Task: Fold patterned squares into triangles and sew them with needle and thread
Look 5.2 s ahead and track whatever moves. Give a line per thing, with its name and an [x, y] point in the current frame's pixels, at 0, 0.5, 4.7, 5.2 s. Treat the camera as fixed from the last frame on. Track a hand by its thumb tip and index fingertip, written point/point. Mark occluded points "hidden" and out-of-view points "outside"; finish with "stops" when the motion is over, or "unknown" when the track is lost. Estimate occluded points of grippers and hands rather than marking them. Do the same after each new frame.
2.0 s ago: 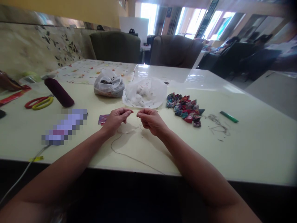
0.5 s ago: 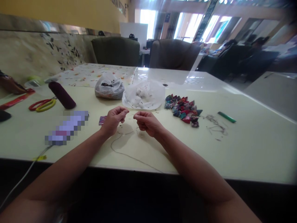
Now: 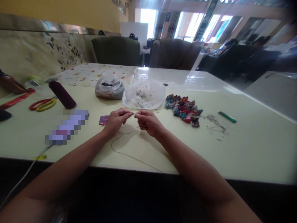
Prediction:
needle with thread: [121, 136] [121, 136] hidden [129, 154]

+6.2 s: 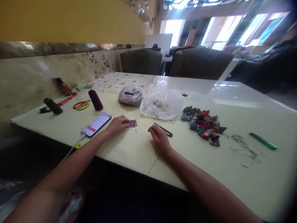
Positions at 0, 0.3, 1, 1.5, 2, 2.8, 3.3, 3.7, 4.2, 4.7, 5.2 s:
dark thread snips: [163, 129] [163, 129] [157, 128] [167, 124] [208, 130] [191, 131] [203, 130] [180, 136] stops
needle with thread: [154, 162] [154, 162] [156, 157] [163, 157] [177, 157] [180, 160] [183, 160] [182, 163] [180, 159] [175, 149] [174, 147]
left hand: [129, 124]/[130, 124] [130, 125]/[131, 126] [130, 124]/[130, 124] [129, 124]/[130, 117] [167, 131]/[157, 120] [166, 144]/[163, 130] [194, 127]/[199, 126] [155, 126]/[158, 126] [142, 119]/[142, 117] unknown
right hand: [150, 129]/[150, 134] [151, 129]/[150, 133] [162, 131]/[160, 130] [170, 128]/[169, 131] [205, 123]/[208, 126] [189, 128]/[189, 130] [204, 124]/[202, 125] [203, 126]/[204, 127] [185, 116]/[185, 114] [145, 132]/[144, 133] [147, 133]/[146, 135]

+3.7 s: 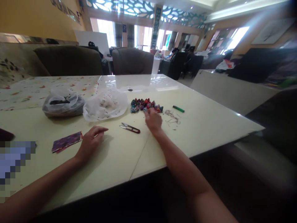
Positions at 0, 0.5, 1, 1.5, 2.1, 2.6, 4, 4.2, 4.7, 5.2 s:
purple patterned fabric square: [67, 141] [67, 141] [67, 141] [65, 140] [46, 135] [79, 135] [80, 138] [79, 138] stops
needle with thread: [142, 152] [138, 149] [130, 143] [126, 144] [132, 172] [130, 166] [128, 165] stops
left hand: [103, 131]/[107, 130] [85, 130]/[86, 127] unknown
right hand: [145, 114]/[147, 114] [129, 110]/[130, 108] [93, 142]/[95, 144] [96, 142]/[96, 145] [97, 140]/[97, 142] [96, 131]/[103, 133] [97, 130]/[108, 131] stops

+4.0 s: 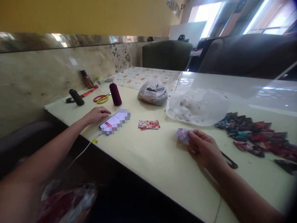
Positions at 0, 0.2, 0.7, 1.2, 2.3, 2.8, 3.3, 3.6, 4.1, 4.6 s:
purple patterned fabric square: [183, 135] [182, 135] [185, 136] [185, 136] [198, 133] [194, 127] [202, 131] [204, 132] [209, 133] [206, 133]
needle with thread: [220, 205] [219, 205] [221, 207] [220, 206] [223, 202] [224, 201] stops
left hand: [110, 115]/[111, 115] [110, 117]/[110, 118] [111, 116]/[112, 115] [103, 108]/[102, 106] [186, 130]/[184, 129] [183, 126]/[183, 127] [185, 131]/[186, 132] [186, 132]/[187, 133] [186, 127]/[179, 124] [184, 128]/[177, 127]
right hand: [186, 131]/[191, 137] [186, 131]/[191, 137] [186, 131]/[191, 136] [186, 131]/[190, 136] [187, 130]/[188, 135] [184, 134]/[181, 136] [190, 130]/[192, 137] [191, 129]/[193, 132] [193, 129]/[193, 134] [189, 130]/[190, 135]

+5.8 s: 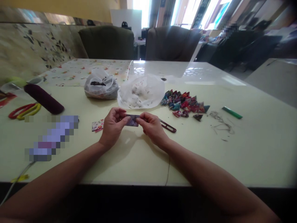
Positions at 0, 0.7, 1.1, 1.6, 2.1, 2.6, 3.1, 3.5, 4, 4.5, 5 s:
purple patterned fabric square: [132, 120] [133, 124] [132, 125] [131, 120] [129, 126] [130, 125] [129, 125] [128, 125] [129, 124] [127, 122] [126, 120]
left hand: [131, 118]/[124, 113] [134, 120]/[133, 122] [136, 121]/[133, 125] [132, 117]/[129, 120] [137, 123]/[133, 126] [136, 123]/[133, 125] [136, 123]/[132, 125] [136, 125]/[133, 127] [136, 125]/[133, 128] [135, 122]/[133, 123] [134, 119]/[131, 122]

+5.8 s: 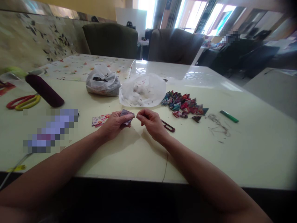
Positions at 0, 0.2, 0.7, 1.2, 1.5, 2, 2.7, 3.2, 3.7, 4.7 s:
needle with thread: [167, 160] [167, 160] [167, 160] [167, 159] [167, 159] [167, 159] [167, 159] [165, 164] [162, 167] [138, 146]
right hand: [136, 115]/[138, 119] [137, 115]/[138, 119] [137, 115]/[138, 119] [136, 116]/[139, 120] [136, 117]/[138, 120] [136, 116]/[138, 119] [137, 117]/[139, 119] [135, 119]/[136, 119] [136, 119]/[135, 119] [149, 104]/[152, 107]

